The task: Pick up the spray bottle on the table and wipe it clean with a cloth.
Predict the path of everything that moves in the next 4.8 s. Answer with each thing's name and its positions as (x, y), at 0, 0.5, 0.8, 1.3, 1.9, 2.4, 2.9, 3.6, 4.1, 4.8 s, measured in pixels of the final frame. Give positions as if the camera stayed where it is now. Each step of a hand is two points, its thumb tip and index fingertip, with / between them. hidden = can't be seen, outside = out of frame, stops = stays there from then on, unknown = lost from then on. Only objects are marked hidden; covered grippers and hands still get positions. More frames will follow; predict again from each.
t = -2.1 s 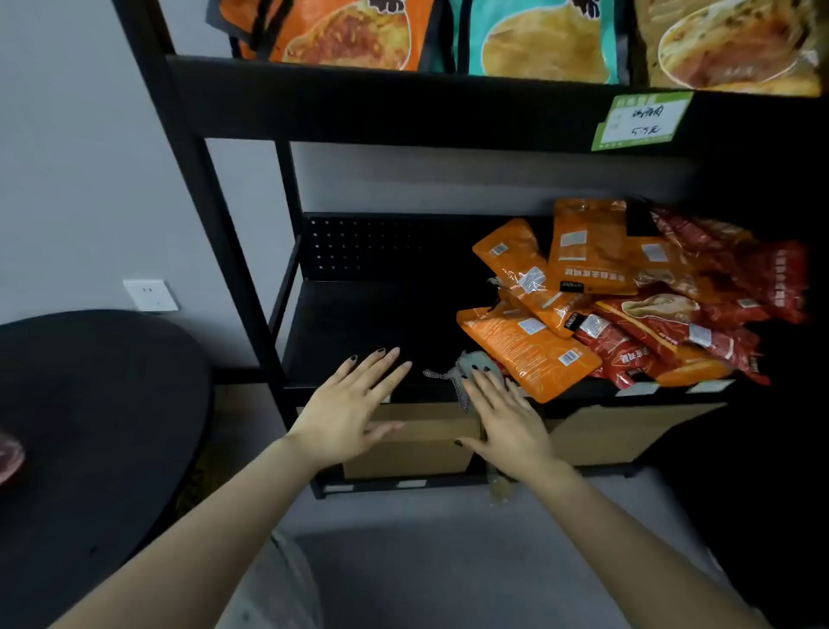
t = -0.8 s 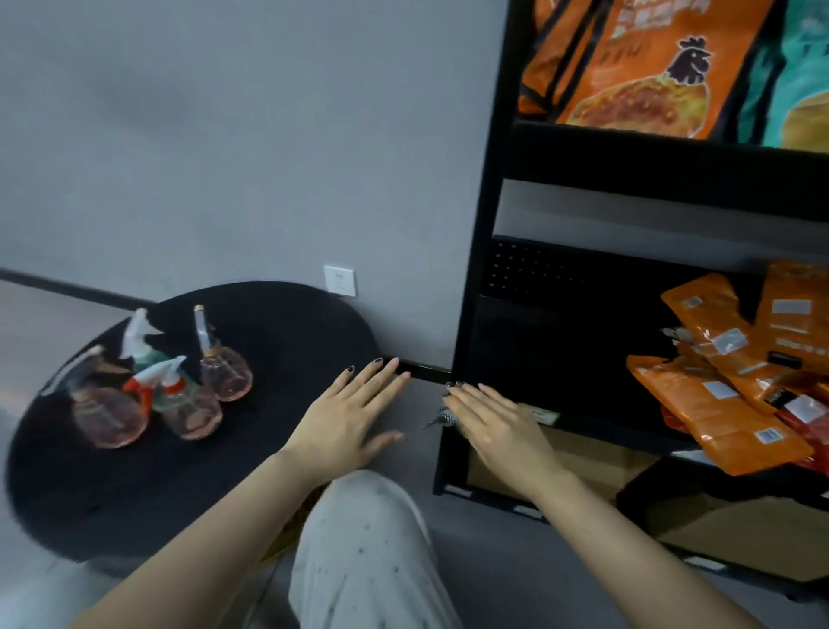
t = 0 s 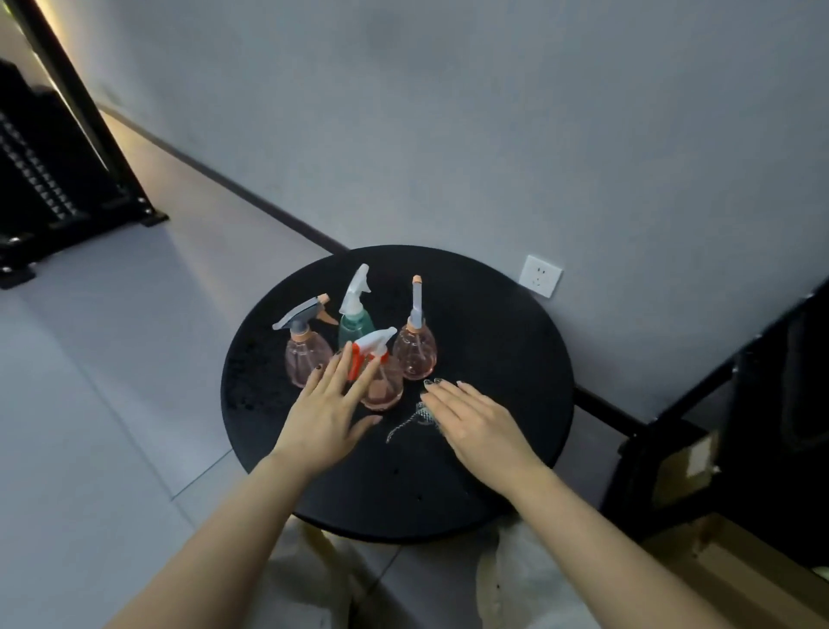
green cloth with mesh edge: (425, 412) (410, 400) (413, 403) (437, 390) (399, 383) (372, 436) (376, 392) (381, 397) (361, 446) (375, 416)
pink spray bottle with white head and red trigger: (378, 374) (379, 378) (379, 379) (383, 394) (393, 420) (388, 416) (395, 432) (396, 437) (387, 419) (387, 414)
left hand: (381, 414)/(370, 355) (384, 358)/(374, 347) (382, 350)/(374, 340) (378, 324)/(370, 332) (373, 338)/(373, 347) (369, 346)/(363, 358) (385, 353)/(386, 362) (390, 357)/(388, 370) (376, 351)/(374, 364) (377, 344)/(375, 356)
right hand: (447, 429)/(427, 399) (427, 413)/(411, 385) (431, 416)/(415, 387) (443, 376)/(429, 353) (405, 387)/(386, 365) (398, 464)/(373, 462) (395, 421)/(371, 405) (399, 423)/(376, 410) (388, 473)/(368, 471) (393, 448)/(374, 437)

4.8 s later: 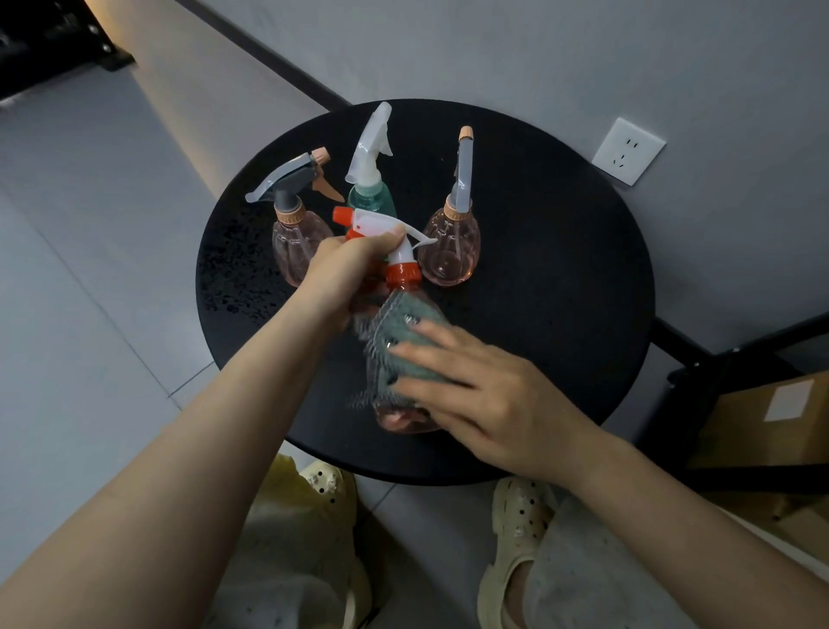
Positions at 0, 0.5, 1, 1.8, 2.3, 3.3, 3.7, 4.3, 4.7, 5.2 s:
green cloth with mesh edge: (399, 344) (409, 307) (386, 378) (390, 379) (406, 296) (416, 322) (414, 329) (398, 382) (413, 297) (402, 368)
pink spray bottle with white head and red trigger: (409, 327) (418, 349) (407, 326) (406, 322) (416, 344) (404, 324) (413, 327) (411, 325) (423, 347) (413, 320)
left hand: (403, 232)/(398, 251) (421, 242)/(415, 261) (400, 231)/(397, 247) (400, 224)/(392, 244) (423, 236)/(418, 257) (399, 213)/(407, 235) (418, 216)/(417, 241) (404, 223)/(408, 244) (435, 239)/(432, 264) (411, 219)/(412, 242)
right hand: (425, 394)/(396, 374) (435, 353)/(402, 325) (422, 417)/(388, 410) (422, 421)/(390, 411) (440, 338)/(407, 299) (449, 371)/(419, 329) (449, 375)/(411, 342) (434, 421)/(397, 412) (447, 343)/(411, 312) (435, 407)/(400, 396)

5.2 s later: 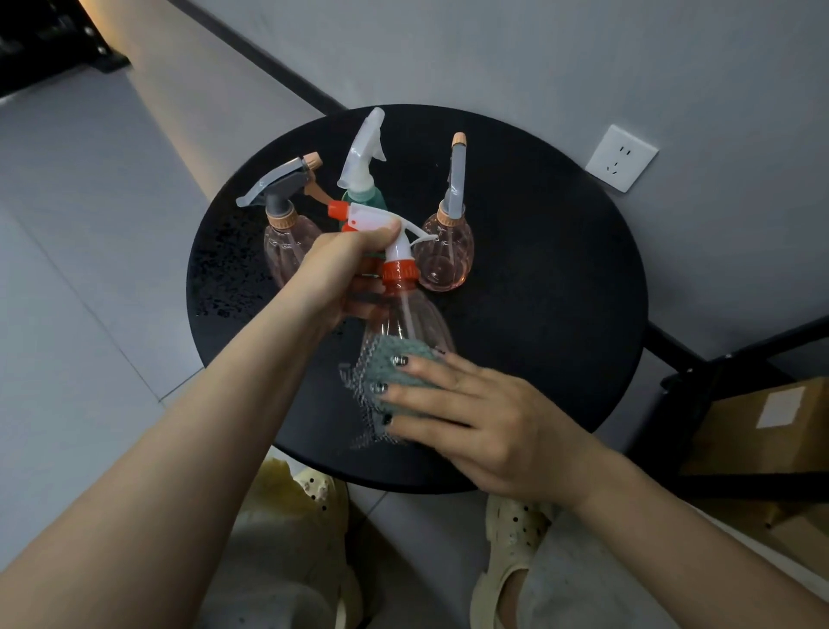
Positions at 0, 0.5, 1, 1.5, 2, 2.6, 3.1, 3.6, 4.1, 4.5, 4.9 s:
green cloth with mesh edge: (392, 376) (477, 385) (474, 415) (487, 345) (416, 345) (421, 331) (415, 363) (414, 392) (414, 340) (408, 366) (417, 337)
pink spray bottle with white head and red trigger: (405, 327) (408, 320) (428, 311) (429, 317) (415, 313) (424, 343) (424, 332) (412, 327) (424, 341) (415, 319) (425, 348)
left hand: (403, 225)/(405, 248) (392, 207)/(399, 227) (401, 199)/(350, 189) (432, 226)/(419, 257) (417, 227)/(411, 248) (451, 256)/(436, 279) (455, 255)/(438, 278) (443, 241)/(431, 266) (455, 249)/(434, 279) (445, 236)/(430, 267) (461, 256)/(441, 284)
right hand: (426, 416)/(390, 405) (449, 325)/(439, 286) (453, 364)/(431, 313) (427, 370)/(455, 284) (442, 407)/(403, 378) (453, 365)/(415, 331) (446, 375)/(416, 350) (431, 425)/(402, 416) (434, 360)/(413, 327) (434, 381)/(407, 363) (436, 360)/(420, 324)

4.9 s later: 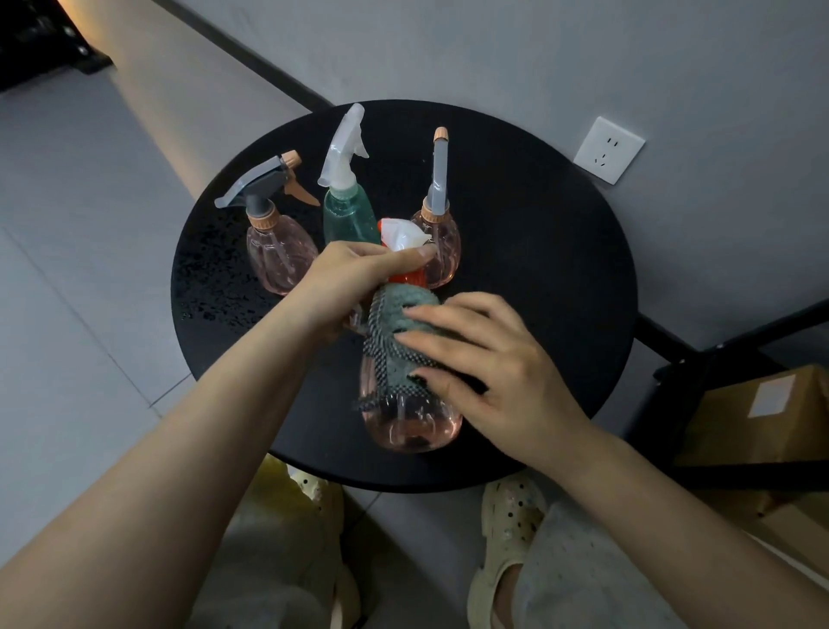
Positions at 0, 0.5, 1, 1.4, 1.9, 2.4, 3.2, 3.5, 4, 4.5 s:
green cloth with mesh edge: (398, 337) (394, 359) (394, 394) (405, 328) (387, 370) (398, 375) (400, 374) (398, 348) (408, 383) (414, 312)
pink spray bottle with white head and red trigger: (408, 348) (406, 339) (395, 331) (414, 363) (403, 327) (392, 320) (387, 318) (406, 342) (389, 318) (420, 347)
left hand: (441, 253)/(424, 282) (444, 253)/(418, 283) (429, 245)/(414, 271) (444, 261)/(432, 287) (436, 252)/(420, 281) (422, 241)/(416, 270) (410, 231)/(407, 258) (437, 250)/(426, 282) (412, 235)/(408, 258) (433, 240)/(434, 270)
right hand: (417, 359)/(401, 324) (421, 366)/(396, 347) (414, 405)/(391, 401) (433, 344)/(415, 314) (409, 400)/(387, 372) (413, 406)/(383, 389) (416, 400)/(393, 392) (436, 362)/(406, 345) (424, 410)/(402, 409) (452, 330)/(427, 301)

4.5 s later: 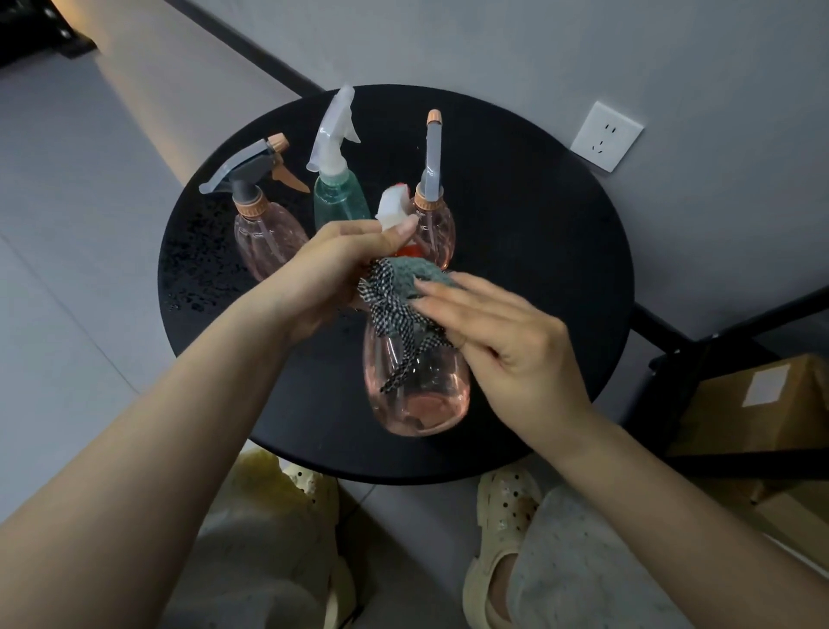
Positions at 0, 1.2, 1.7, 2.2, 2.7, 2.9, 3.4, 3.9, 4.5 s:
green cloth with mesh edge: (405, 301) (388, 318) (390, 344) (404, 308) (398, 338) (409, 297) (407, 307) (418, 348) (410, 297)
pink spray bottle with white head and red trigger: (412, 337) (388, 326) (386, 303) (398, 328) (394, 295) (407, 321) (412, 325) (382, 268) (405, 320)
left hand: (426, 226)/(427, 257) (407, 216)/(414, 246) (389, 203)/(406, 238) (401, 212)/(417, 251) (390, 194)/(404, 227) (413, 207)/(425, 241) (440, 266)/(444, 270) (378, 194)/(374, 212) (442, 234)/(446, 253)
right hand: (445, 319)/(419, 289) (425, 330)/(398, 311) (414, 366)/(390, 356) (446, 323)/(424, 297) (429, 358)/(404, 346) (447, 322)/(424, 293) (447, 326)/(424, 297) (428, 386)/(407, 381) (449, 323)/(428, 292)

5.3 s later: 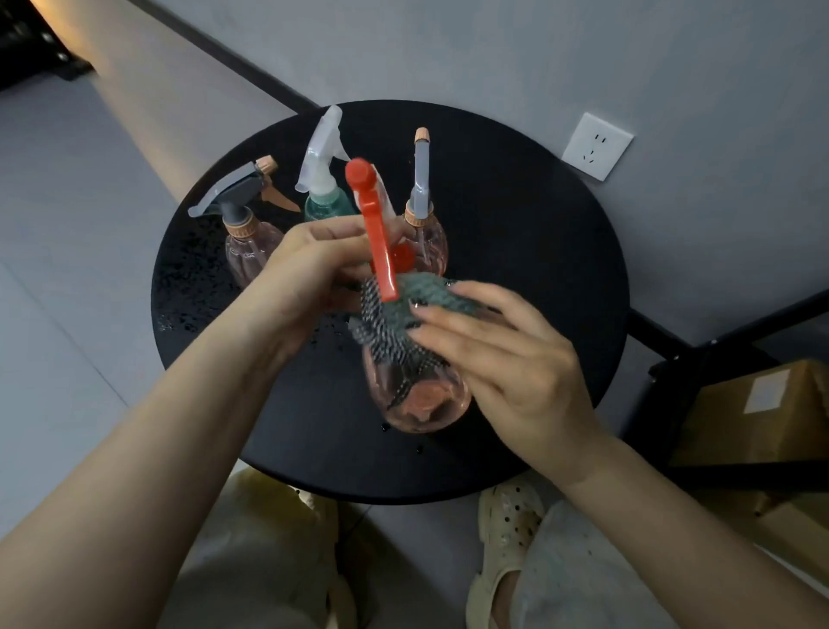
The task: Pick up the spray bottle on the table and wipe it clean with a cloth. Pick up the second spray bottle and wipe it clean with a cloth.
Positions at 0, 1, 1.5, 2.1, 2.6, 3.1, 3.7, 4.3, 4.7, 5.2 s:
green cloth with mesh edge: (408, 315) (400, 330) (485, 307) (603, 268) (628, 277) (631, 309) (551, 333) (535, 332) (544, 330) (521, 294)
pink spray bottle with white head and red trigger: (408, 327) (390, 322) (488, 311) (628, 268) (639, 268) (626, 263) stops
pink spray bottle with gray head and peach trigger: (422, 223) (422, 223) (422, 223) (422, 223) (422, 223) (422, 223) (426, 238) (427, 235) (429, 246) (392, 297)
left hand: (405, 234)/(421, 245) (413, 232)/(419, 251) (512, 233)/(484, 238) (635, 221)/(620, 212) (645, 242)/(634, 225) (609, 258)/(608, 232) (441, 221)/(413, 201) (442, 211)/(430, 201) (433, 198)/(429, 195) (376, 210)/(378, 215)
right hand: (443, 337)/(418, 316) (444, 350)/(419, 331) (518, 326)/(500, 302) (629, 286)/(619, 262) (639, 295)/(641, 271) (647, 318)/(639, 297) (556, 360)/(545, 342) (542, 356)/(538, 328) (560, 351)/(547, 330) (531, 274)/(522, 249)

